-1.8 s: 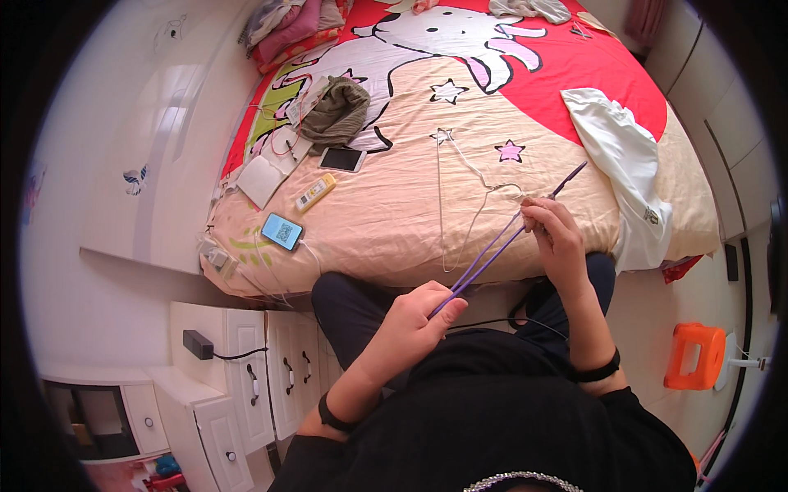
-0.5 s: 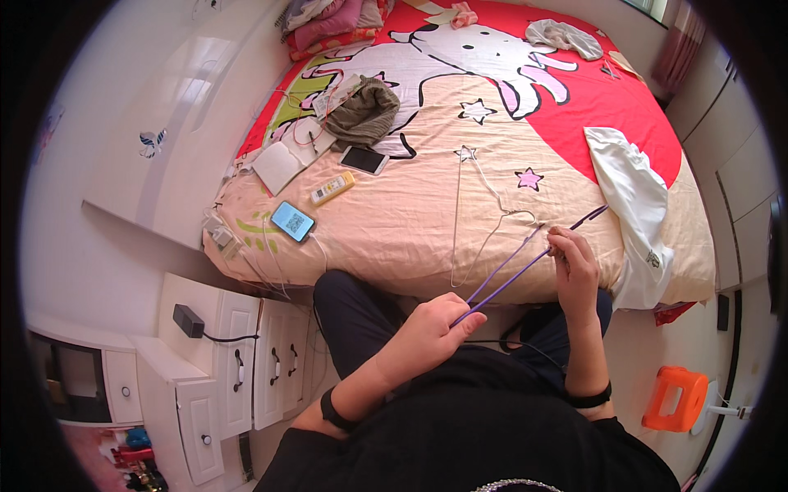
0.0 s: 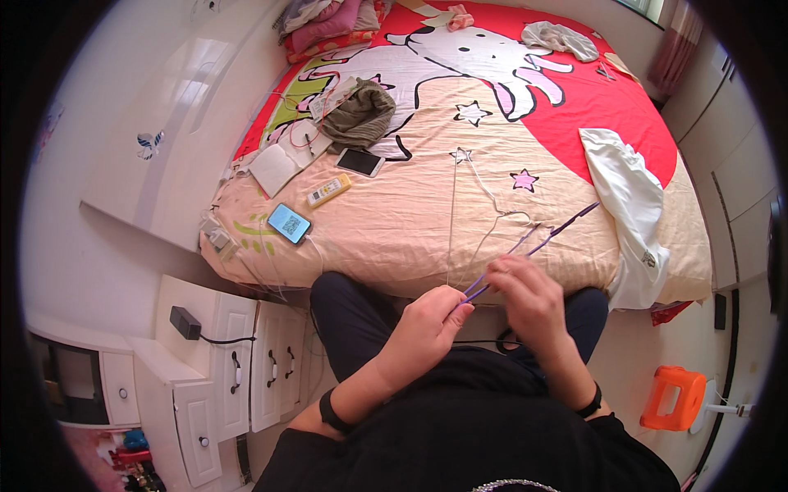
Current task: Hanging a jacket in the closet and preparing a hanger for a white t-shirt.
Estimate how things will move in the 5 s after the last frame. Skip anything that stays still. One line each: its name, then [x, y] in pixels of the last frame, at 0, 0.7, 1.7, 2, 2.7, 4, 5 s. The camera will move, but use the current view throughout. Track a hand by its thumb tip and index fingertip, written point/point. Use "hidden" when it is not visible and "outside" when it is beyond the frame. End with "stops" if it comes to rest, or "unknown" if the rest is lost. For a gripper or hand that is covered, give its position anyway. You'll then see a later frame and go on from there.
purple clothes hanger: [523, 253] [526, 246] [543, 223] [540, 229] [537, 231] [524, 236] [503, 246]
small brownish cloth: [496, 278] [558, 243] [594, 201] [591, 183] [592, 179] [557, 211] [546, 210]
left hand: [466, 304]/[464, 301] [458, 283]/[457, 289] [469, 270]/[463, 276] [466, 272]/[459, 275] [466, 270]/[458, 277] [458, 276]/[449, 281] [448, 279]/[443, 295]
right hand: [509, 279]/[501, 268] [555, 246]/[557, 231] [596, 185]/[591, 181] [587, 180]/[593, 166] [590, 175]/[587, 159] [559, 199]/[556, 203] [546, 202]/[544, 196]

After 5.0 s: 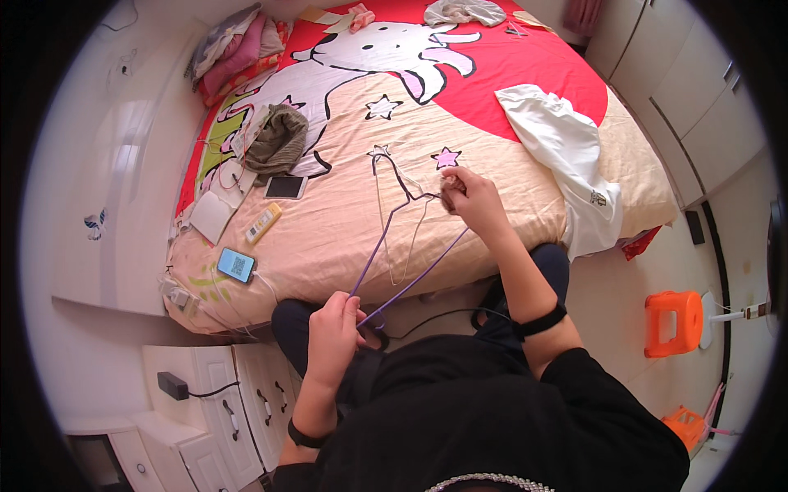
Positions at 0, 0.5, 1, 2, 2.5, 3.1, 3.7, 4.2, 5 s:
purple clothes hanger: [409, 246] [412, 234] [402, 237] [383, 246] [387, 237] [391, 221] [409, 214] [404, 214] [408, 232]
small brownish cloth: [452, 193] [379, 279] [382, 259] [361, 294] [357, 310] [387, 242] [398, 247] [433, 224] [415, 244]
left hand: [356, 296]/[358, 312] [367, 290]/[372, 300] [367, 297]/[374, 298] [371, 313]/[372, 304] [369, 306]/[371, 314] [357, 279]/[365, 289] [363, 278]/[370, 288] [339, 273]/[348, 284] [435, 408]/[414, 415]
right hand: [449, 186]/[445, 180] [380, 269]/[370, 261] [376, 247]/[372, 246] [363, 295]/[346, 281] [365, 305]/[342, 297] [384, 237]/[375, 226] [399, 248]/[392, 243] [436, 226]/[427, 227] [421, 242]/[412, 242]

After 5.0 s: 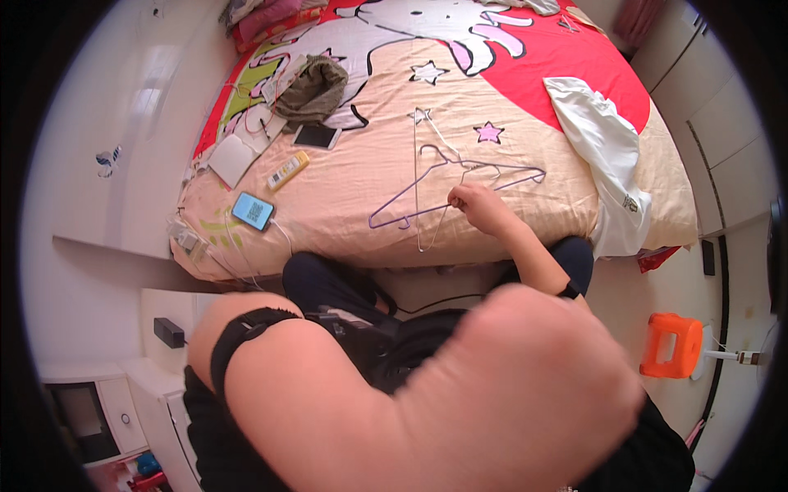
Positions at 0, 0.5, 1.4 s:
purple clothes hanger: [453, 188] [456, 187] [467, 180]
left hand: [529, 369]/[516, 375] [572, 404]/[587, 399] [479, 298]/[507, 273]

